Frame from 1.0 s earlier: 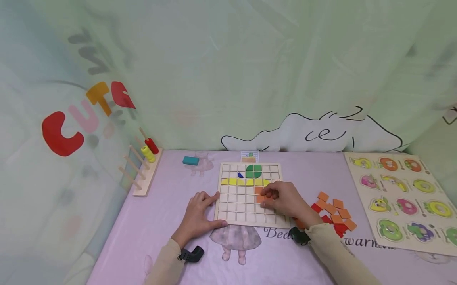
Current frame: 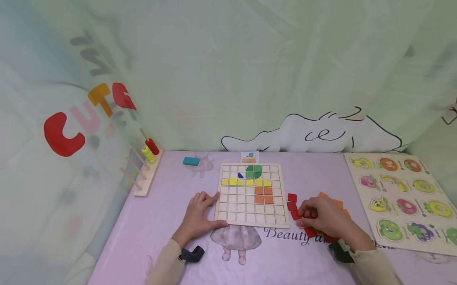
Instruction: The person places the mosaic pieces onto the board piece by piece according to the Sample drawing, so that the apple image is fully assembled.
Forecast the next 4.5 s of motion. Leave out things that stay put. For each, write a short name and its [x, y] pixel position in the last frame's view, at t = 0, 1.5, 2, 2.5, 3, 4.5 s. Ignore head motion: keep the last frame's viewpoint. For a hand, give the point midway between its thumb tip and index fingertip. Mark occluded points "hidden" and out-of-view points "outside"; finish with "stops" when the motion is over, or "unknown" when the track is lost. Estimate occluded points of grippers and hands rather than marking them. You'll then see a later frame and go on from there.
orange square tile: [303, 222] [259, 189] [250, 190] stops
orange square tile: [323, 195] [323, 195] [323, 195] [323, 195] [323, 195] [268, 190]
right hand: [307, 220] [270, 190] [260, 190] [259, 190] [269, 184] [280, 189]

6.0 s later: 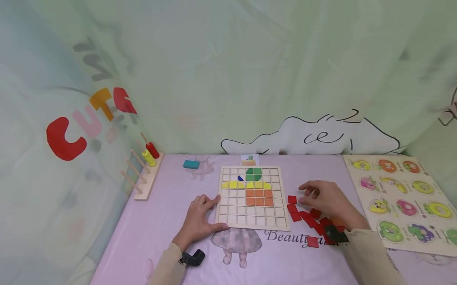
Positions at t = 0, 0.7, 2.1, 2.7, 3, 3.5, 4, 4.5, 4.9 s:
orange square tile: [321, 207] [320, 208] [257, 182] [241, 192] stops
right hand: [308, 197] [332, 208] [266, 181] [250, 192] [252, 192] [252, 192] [253, 190] [312, 193] [330, 208]

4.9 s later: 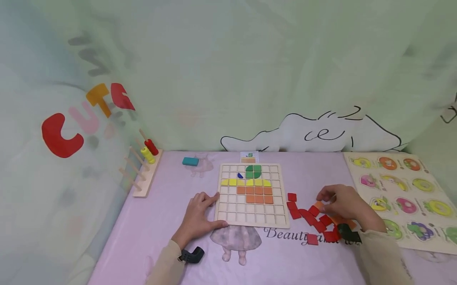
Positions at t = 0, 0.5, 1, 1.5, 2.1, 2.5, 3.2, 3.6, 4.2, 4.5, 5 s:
orange square tile: [319, 205] [317, 194] [256, 192] [241, 198] stops
orange square tile: [338, 204] [338, 204] [338, 204] [338, 204] [338, 204] [336, 199] [333, 191] [289, 183] [238, 187] [233, 189] [232, 190]
right hand: [330, 206] [323, 193] [268, 193] [250, 199] [260, 196] [331, 192] [338, 192] [300, 182] [249, 186] [244, 189] [244, 190]

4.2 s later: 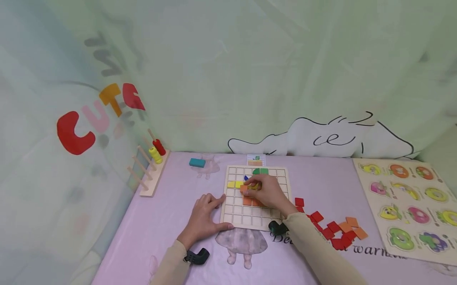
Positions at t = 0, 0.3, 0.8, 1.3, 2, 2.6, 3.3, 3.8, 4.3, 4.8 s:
orange square tile: [346, 226] [346, 226] [346, 226] [346, 226] [346, 226] [343, 226] [307, 191] [254, 194] [240, 200] [238, 200]
right hand: [255, 188] [250, 191] [250, 192] [267, 191] [349, 215] [348, 221] [317, 189] [266, 195] [251, 202] [249, 199]

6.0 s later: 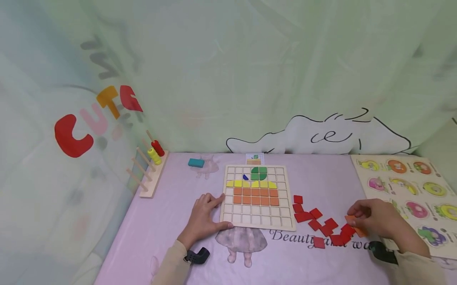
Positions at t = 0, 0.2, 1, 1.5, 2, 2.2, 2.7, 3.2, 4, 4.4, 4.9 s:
orange square tile: [351, 219] [350, 220] [305, 192] [238, 189] [230, 191] stops
orange square tile: [361, 232] [361, 232] [361, 232] [361, 232] [361, 232] [361, 232] [361, 232] [361, 232] [346, 223] [281, 192] [233, 198]
right hand: [358, 218] [358, 220] [313, 190] [249, 188] [238, 192] [240, 190] [269, 186] [357, 216] [351, 215] [291, 191] [243, 199]

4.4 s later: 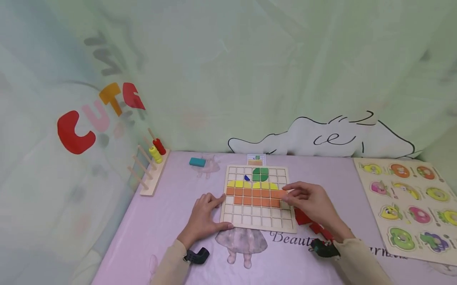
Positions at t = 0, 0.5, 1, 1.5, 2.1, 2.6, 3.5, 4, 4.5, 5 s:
orange square tile: [282, 194] [234, 198] [230, 199] stops
red square tile: [299, 202] [299, 202] [299, 202] [299, 202] [299, 201] [301, 200] [243, 205] [228, 208] stops
right hand: [293, 193] [244, 200] [242, 200] [258, 196] [310, 201] [310, 198] [255, 207] [241, 210] [240, 209] [252, 205]

